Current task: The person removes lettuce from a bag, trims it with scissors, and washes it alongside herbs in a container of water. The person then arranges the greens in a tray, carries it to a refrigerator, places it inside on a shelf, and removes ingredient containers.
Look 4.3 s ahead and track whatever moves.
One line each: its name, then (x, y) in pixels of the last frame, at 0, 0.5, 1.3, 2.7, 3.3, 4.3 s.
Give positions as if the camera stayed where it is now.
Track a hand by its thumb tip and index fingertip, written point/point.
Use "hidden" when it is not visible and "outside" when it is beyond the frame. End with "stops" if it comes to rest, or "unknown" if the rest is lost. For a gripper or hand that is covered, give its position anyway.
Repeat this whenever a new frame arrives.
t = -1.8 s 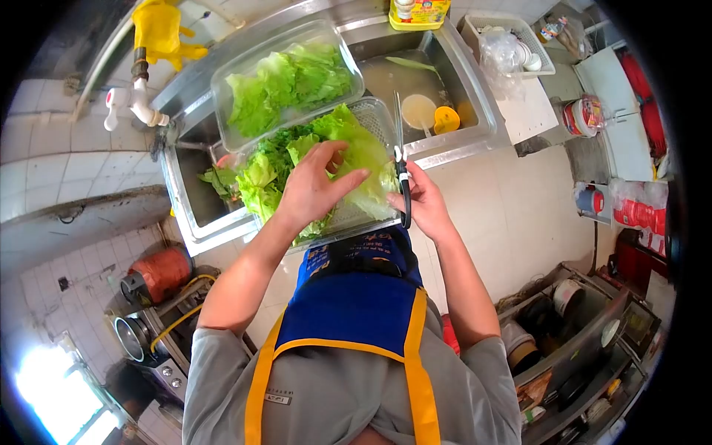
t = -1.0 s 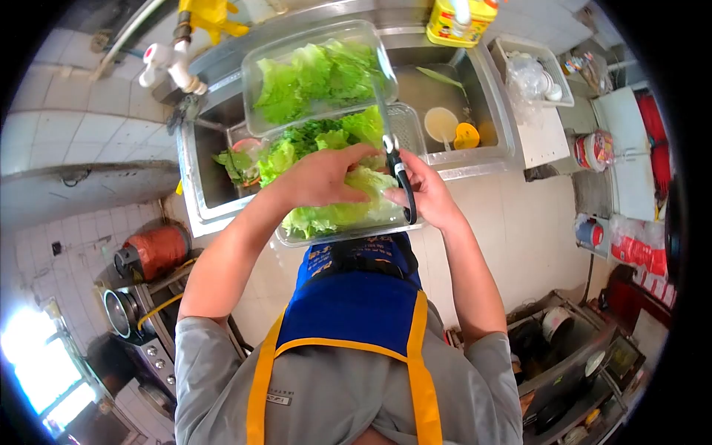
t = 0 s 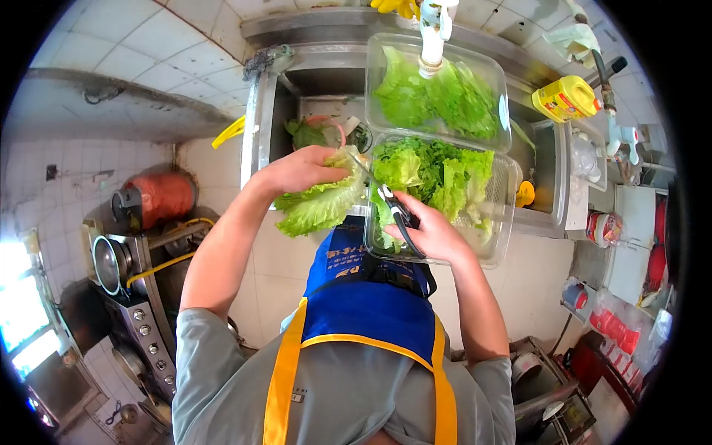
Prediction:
black-handled scissors: (387, 197) (403, 198) (530, 271) (533, 228) (468, 197) (358, 165)
bunch of pale lettuce leaves: (323, 198) (319, 200) (403, 224) stops
bunch of large white-stemmed lettuce leaves: (462, 184) (462, 184) (496, 193) (477, 189) (398, 179) (305, 165)
left hand: (347, 176)/(352, 175) (369, 183)/(366, 184) (510, 215)/(519, 212) (514, 179)/(510, 172) (425, 163)/(427, 156) (311, 143)/(320, 147)
right hand: (388, 231)/(396, 196) (406, 227)/(407, 205) (524, 281)/(526, 267) (527, 257)/(539, 225) (471, 229)/(479, 191) (365, 196)/(374, 161)

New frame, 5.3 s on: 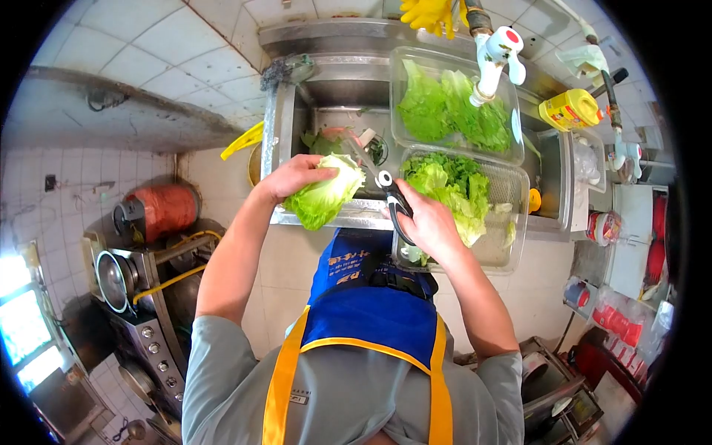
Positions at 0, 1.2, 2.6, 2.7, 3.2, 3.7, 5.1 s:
black-handled scissors: (385, 181) outside hidden hidden hidden hidden hidden
bunch of large white-stemmed lettuce leaves: (327, 191) (472, 322) (441, 224) stops
bunch of green lettuce leaves: (454, 106) (454, 106) (454, 106) (454, 106) (461, 116) (436, 110) (512, 106)
left hand: (337, 172)/(341, 174) (499, 360)/(493, 350) (479, 173)/(466, 152) (475, 145)/(464, 122) (485, 101)/(478, 84) (446, 77)/(421, 72) (548, 100)/(544, 77)
right hand: (392, 214)/(401, 180) outside (549, 264)/(551, 256) (548, 231)/(551, 220) (503, 99)/(506, 86) (474, 83)/(475, 70) (559, 95)/(552, 86)

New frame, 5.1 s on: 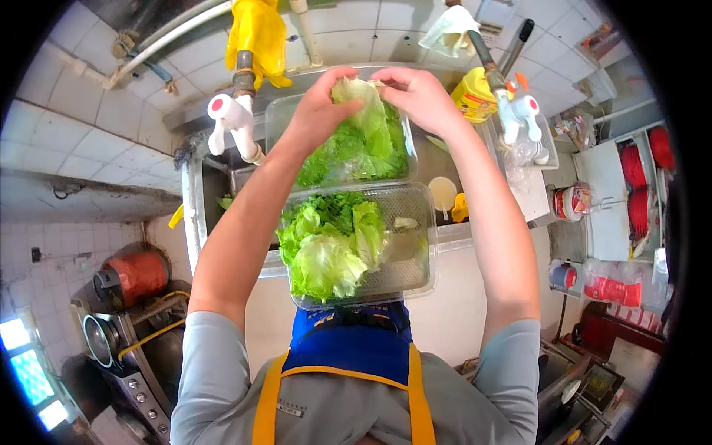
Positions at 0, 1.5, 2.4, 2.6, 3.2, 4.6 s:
bunch of green lettuce leaves: (367, 120) (410, 232) (400, 241) stops
bunch of green lettuce leaves: (323, 161) (323, 161) (323, 161) (323, 161) (323, 161) (324, 119)
small frilly lettuce leaf: (368, 230) (368, 229) (359, 227) (320, 220) hidden hidden
left hand: (361, 104)/(358, 76) (398, 264)/(377, 242) (389, 253)/(374, 239) (364, 265)/(356, 250) (316, 168)/(305, 154) (340, 106)/(343, 96)
right hand: (379, 89)/(372, 81) (408, 250)/(402, 242) (444, 223)/(431, 226) (447, 220)/(435, 221) (406, 173)/(402, 166) (354, 97)/(343, 89)

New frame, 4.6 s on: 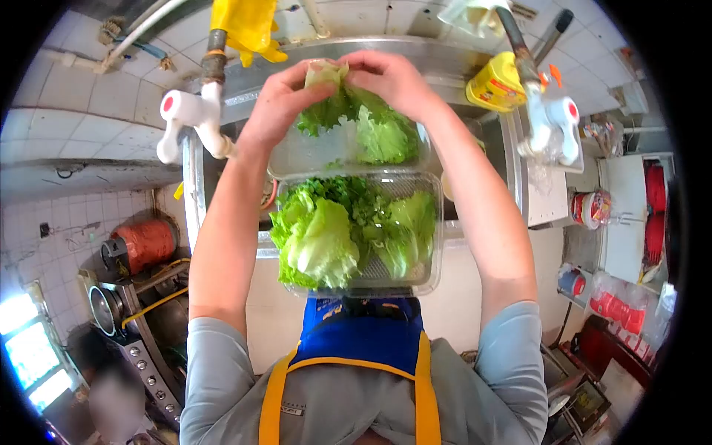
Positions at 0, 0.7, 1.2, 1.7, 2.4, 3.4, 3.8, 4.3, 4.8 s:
bunch of green lettuce leaves: (325, 98) (401, 224) (402, 240) (402, 240) (402, 240) (402, 240) (402, 240) hidden hidden
bunch of green lettuce leaves: (386, 133) (386, 133) (381, 123) (370, 122) (371, 123) (451, 136) (418, 242) (416, 248) (427, 246)
single broad lettuce leaf: hidden hidden hidden hidden hidden hidden (415, 170) (396, 141) (402, 143)
left hand: (330, 87)/(335, 74) (423, 280)/(427, 270) (379, 132)/(365, 120) (341, 116)/(331, 106) (329, 110)/(322, 109) (406, 172)/(408, 155) (404, 286)/(413, 278) (394, 136)/(378, 115) (421, 128)/(414, 119)
right hand: (349, 76)/(337, 66) (473, 150)/(469, 143) (391, 107)/(395, 92) (386, 88)/(387, 78) (371, 97)/(379, 86) (468, 147)/(462, 124) (444, 239)/(431, 233) (443, 266)/(434, 256) (469, 263)/(466, 252)

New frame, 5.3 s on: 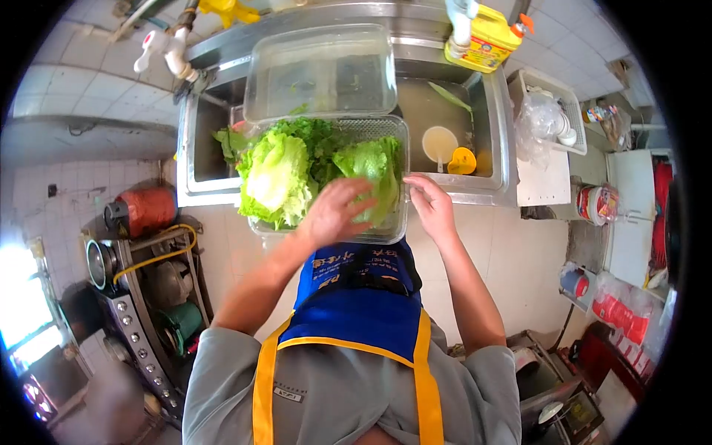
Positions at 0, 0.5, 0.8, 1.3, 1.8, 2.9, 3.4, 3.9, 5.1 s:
bunch of large white-stemmed lettuce leaves: (277, 176) (279, 170) (270, 169) (331, 165) (353, 172) (360, 215) hidden hidden hidden
left hand: (365, 220)/(376, 201) (265, 186)/(241, 161) (246, 188)/(230, 165) (290, 184)/(280, 153) (331, 211)/(326, 179) (313, 158)/(323, 153) (288, 217)/(280, 196) (259, 206)/(240, 183) (321, 180)/(313, 155)
right hand: (413, 191)/(408, 180) (316, 201)/(318, 180) (272, 200)/(286, 177) (341, 180)/(349, 155) (353, 196)/(367, 164) (404, 183)/(409, 170) (359, 221)/(360, 208) (286, 212)/(290, 199) (354, 194)/(369, 171)

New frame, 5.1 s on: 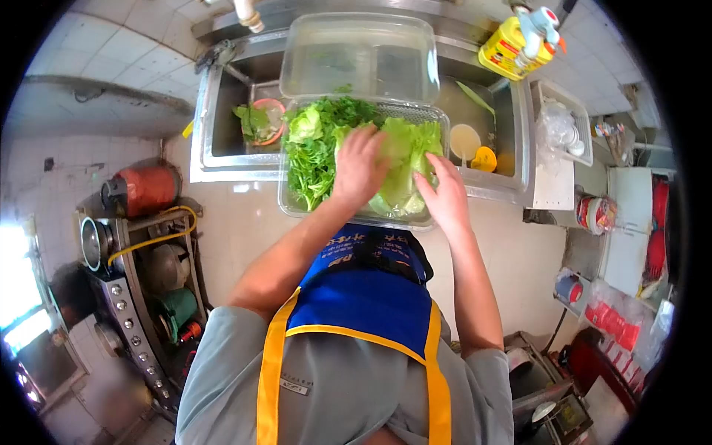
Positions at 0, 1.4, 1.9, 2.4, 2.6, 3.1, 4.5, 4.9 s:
small narrow lettuce leaf: hidden (257, 49) (324, 70) (401, 131) stops
small pale lettuce heart: (305, 125) (305, 125) (305, 125) (305, 125) (305, 125) (305, 125) (296, 113) (407, 179)
left hand: (385, 159)/(383, 132) (232, 39)/(234, 42) (308, 62)/(306, 60) (376, 182)/(374, 166) (354, 153)/(342, 134) (373, 153)/(364, 143) (296, 125)/(292, 124) (411, 187)/(415, 181)
right hand: (418, 176)/(431, 156) (399, 173)/(405, 165) (369, 155)/(377, 136) (416, 183)/(413, 171) (420, 213)/(418, 201) (417, 197)/(424, 172) (435, 207)/(442, 196) (433, 196)/(430, 182)

